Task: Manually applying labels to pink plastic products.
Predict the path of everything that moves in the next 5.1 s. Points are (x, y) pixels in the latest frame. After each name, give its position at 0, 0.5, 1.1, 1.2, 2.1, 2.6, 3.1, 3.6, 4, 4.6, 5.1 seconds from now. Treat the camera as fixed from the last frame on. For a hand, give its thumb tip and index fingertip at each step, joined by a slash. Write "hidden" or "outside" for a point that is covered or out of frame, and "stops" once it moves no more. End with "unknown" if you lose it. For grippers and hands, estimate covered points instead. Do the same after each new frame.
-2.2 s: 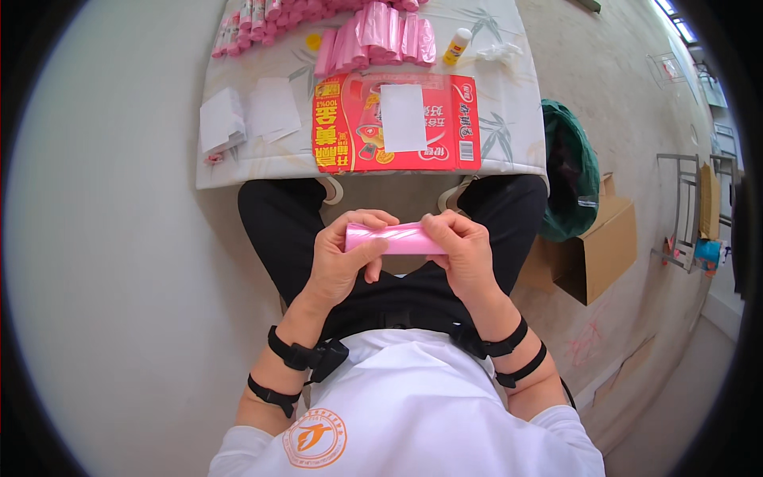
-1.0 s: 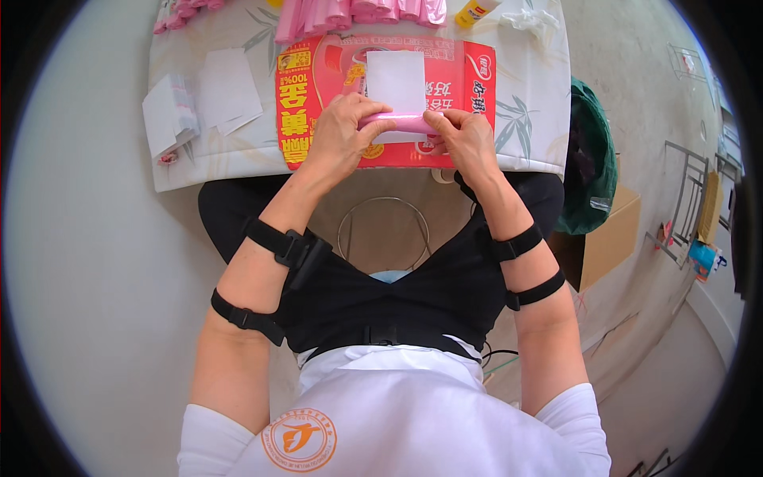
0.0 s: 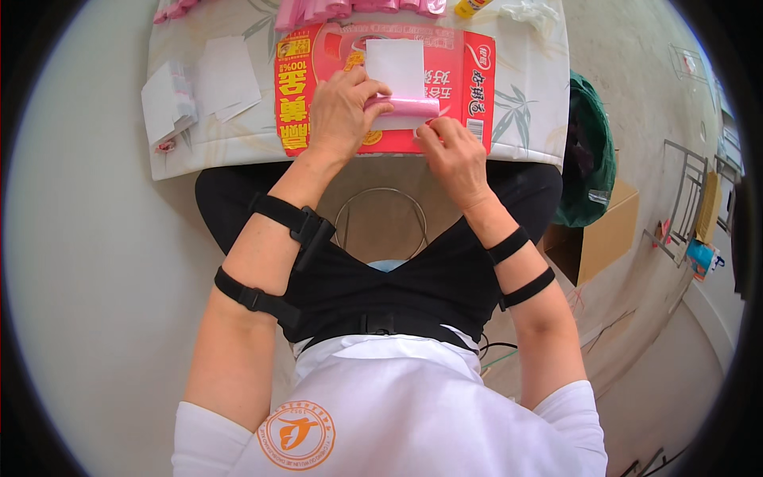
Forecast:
pink plastic bag roll: (401, 107) (403, 107) (403, 106) (402, 106) (402, 102) (402, 96) (396, 89) (393, 89) (398, 89) (398, 90) (388, 86)
left hand: (391, 107)/(384, 93) (391, 106)/(383, 98) (390, 105)/(383, 97) (390, 105)/(383, 97) (387, 112)/(386, 94) (385, 104)/(383, 91) (382, 92)/(385, 84) (375, 92)/(383, 77) (382, 109)/(394, 83) (385, 96)/(391, 86) (390, 128)/(386, 114)
right hand: (428, 140)/(426, 130) (414, 132)/(418, 130) (465, 132)/(439, 136) (467, 129)/(438, 132) (471, 107)/(442, 109) (427, 110)/(438, 88) (405, 90)/(409, 85) (402, 84)/(406, 82) (404, 84)/(407, 83) (410, 97)/(408, 86) (411, 95)/(409, 83)

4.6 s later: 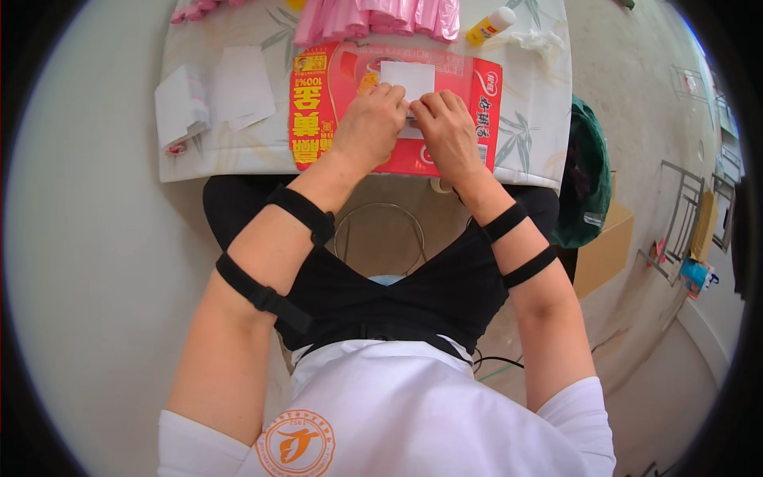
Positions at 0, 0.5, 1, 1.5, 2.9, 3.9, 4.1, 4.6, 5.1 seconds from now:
pink plastic bag roll: (408, 112) (399, 108) (422, 62) (489, 56) (551, 108) (543, 103) (538, 117) (423, 266) (340, 366)
printed paper label with white back: (408, 92) (404, 93) (424, 65) (495, 82) (533, 107) (528, 110) (533, 131) (452, 277) (349, 387)
white paper label sheet: hidden hidden (405, 106) (397, 154) (408, 103) (414, 110) stops
left hand: (395, 117)/(402, 108) (398, 148)/(395, 135) (410, 161)/(409, 137) (373, 131)/(333, 84) (386, 107)/(379, 105) (481, 192)/(477, 146) (498, 223)/(481, 136) (437, 350)/(412, 236) (368, 378)/(365, 320)
right hand: (419, 119)/(418, 109) (420, 117)/(419, 105) (443, 87)/(450, 72) (504, 120)/(547, 99) (543, 122)/(555, 117) (532, 131)/(556, 124) (528, 157)/(562, 154) (446, 289)/(492, 273) (391, 367)/(412, 356)

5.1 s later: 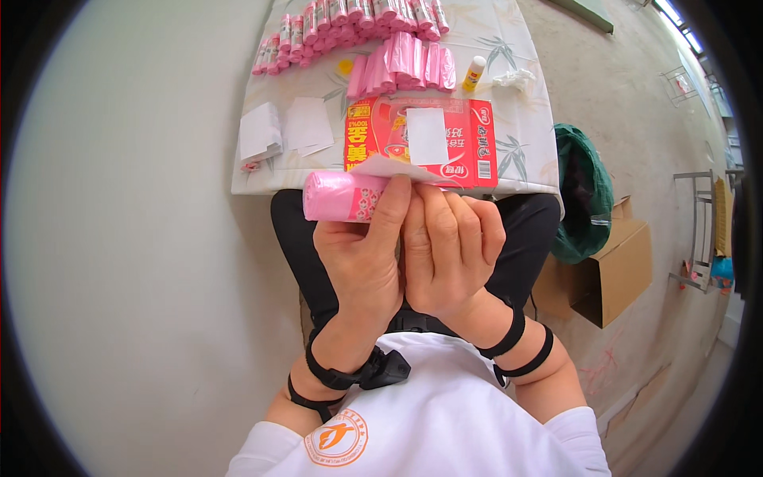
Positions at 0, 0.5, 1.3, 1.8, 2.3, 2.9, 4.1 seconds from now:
pink plastic bag roll: (376, 199) (372, 197) (384, 200) (408, 184) (412, 189) (426, 181) (450, 177)
printed paper label with white back: (380, 188) (374, 187) (387, 204) (420, 188) (427, 194) (431, 189) (463, 189)
left hand: (392, 181)/(391, 162) (379, 180)/(381, 163) (406, 185)/(416, 168) (428, 164)/(448, 154) (415, 172)/(420, 145) (418, 166)/(443, 121) (459, 166)/(484, 144)
right hand: (411, 222)/(421, 194) (405, 221)/(418, 188) (422, 227)/(407, 168) (458, 220)/(431, 175) (464, 225)/(441, 180) (449, 246)/(498, 182) (460, 250)/(491, 171)

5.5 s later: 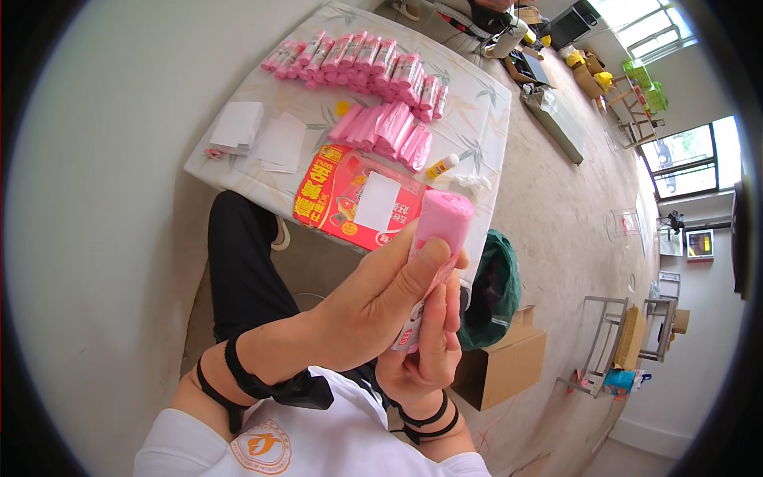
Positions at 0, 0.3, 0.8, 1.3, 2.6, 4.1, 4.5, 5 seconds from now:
pink plastic bag roll: (427, 272) (438, 273) (451, 271) (450, 261) (464, 254) (471, 293) (464, 304) (446, 300)
printed paper label with white back: (418, 292) (435, 276) (448, 273) (447, 261) (468, 252) (468, 304) (459, 317) (444, 309)
left hand: (439, 240)/(462, 261) (472, 288)/(465, 272) (479, 283)/(476, 272) (474, 251)/(473, 271) (512, 210)/(493, 258) (500, 240)/(483, 288) (478, 223)/(493, 304) (469, 276)/(479, 284)
right hand: (389, 322)/(424, 279) (384, 321)/(421, 280) (377, 321)/(422, 279) (390, 318)/(445, 275) (395, 289)/(447, 260) (402, 361)/(425, 360) (383, 367)/(413, 371) (379, 374)/(405, 377)

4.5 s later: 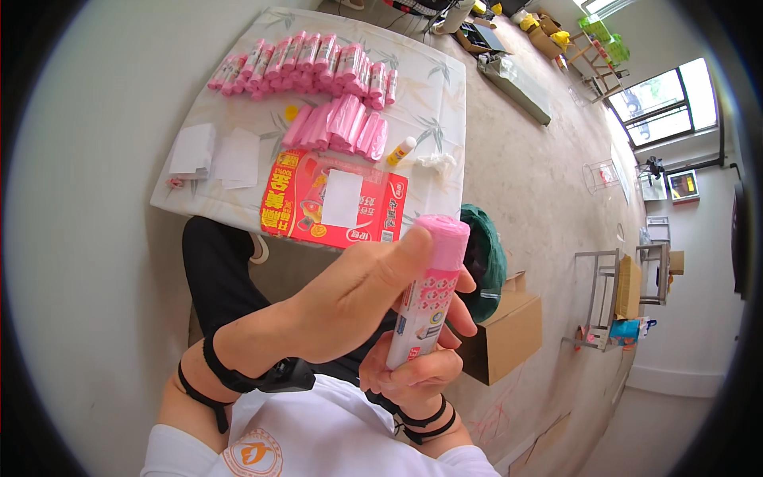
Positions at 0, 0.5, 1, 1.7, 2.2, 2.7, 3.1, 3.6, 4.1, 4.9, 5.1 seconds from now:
pink plastic bag roll: (427, 296) (409, 294) (422, 292) (408, 303) (411, 290) (388, 285) (393, 300) (393, 319) (385, 324) (360, 318) (362, 319)
printed paper label with white back: (424, 310) (408, 304) (421, 300) (405, 315) (409, 301) (388, 291) (392, 304) (387, 319) (387, 324) (358, 318) (360, 319)
left hand: (417, 215)/(459, 291) (418, 271)/(443, 271) (439, 295)/(442, 270) (410, 290)/(443, 283) (412, 270)/(434, 277) (398, 238)/(416, 258) (395, 250)/(410, 283) (398, 323)/(395, 321) (359, 345)/(355, 300) (336, 327)/(318, 293) (344, 330)/(325, 293)
right hand: (363, 368)/(390, 369) (360, 376)/(385, 376) (413, 360)/(425, 366) (357, 366)/(370, 378) (371, 355)/(391, 358) (332, 353)/(359, 336) (349, 393)/(395, 319) (411, 318)/(424, 285) (420, 339)/(438, 307) (373, 335)/(400, 304) (375, 331)/(397, 301)

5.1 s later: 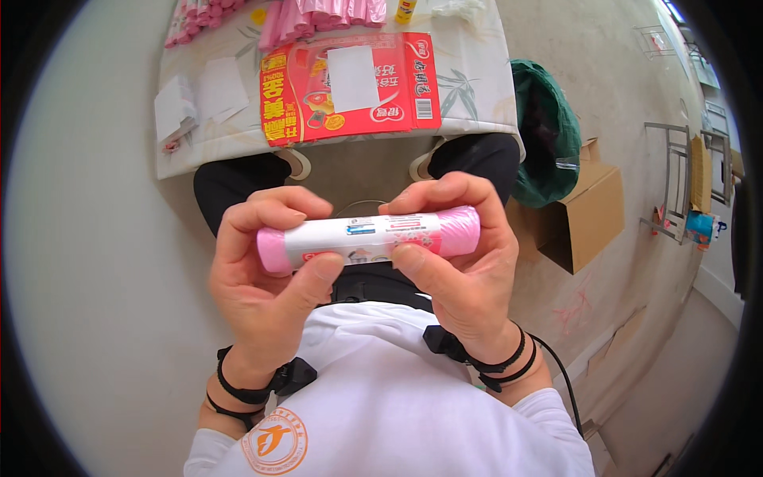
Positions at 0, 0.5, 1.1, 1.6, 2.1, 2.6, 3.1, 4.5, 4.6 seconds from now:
pink plastic bag roll: (368, 240) (381, 246) (370, 219) (353, 209) (310, 193) (317, 122) (303, 121) hidden hidden
printed paper label with white back: (365, 240) (378, 246) (354, 220) (350, 212) (308, 196) (314, 127) (302, 122) hidden hidden
left hand: (343, 262)/(296, 214) (353, 238)/(332, 224) (276, 209)/(303, 188) (269, 221)/(323, 210) (308, 227)/(338, 221) (297, 142)/(329, 142) (285, 138)/(318, 142) (247, 49)/(249, 39) (270, 67)/(275, 56)
right hand: (395, 254)/(427, 196) (405, 239)/(425, 232) (446, 264)/(429, 116) (393, 127)/(351, 172) (294, 112)/(291, 166) (306, 69)/(300, 103) (298, 68)/(292, 102) (400, 64)/(404, 64) (399, 56)/(404, 56)

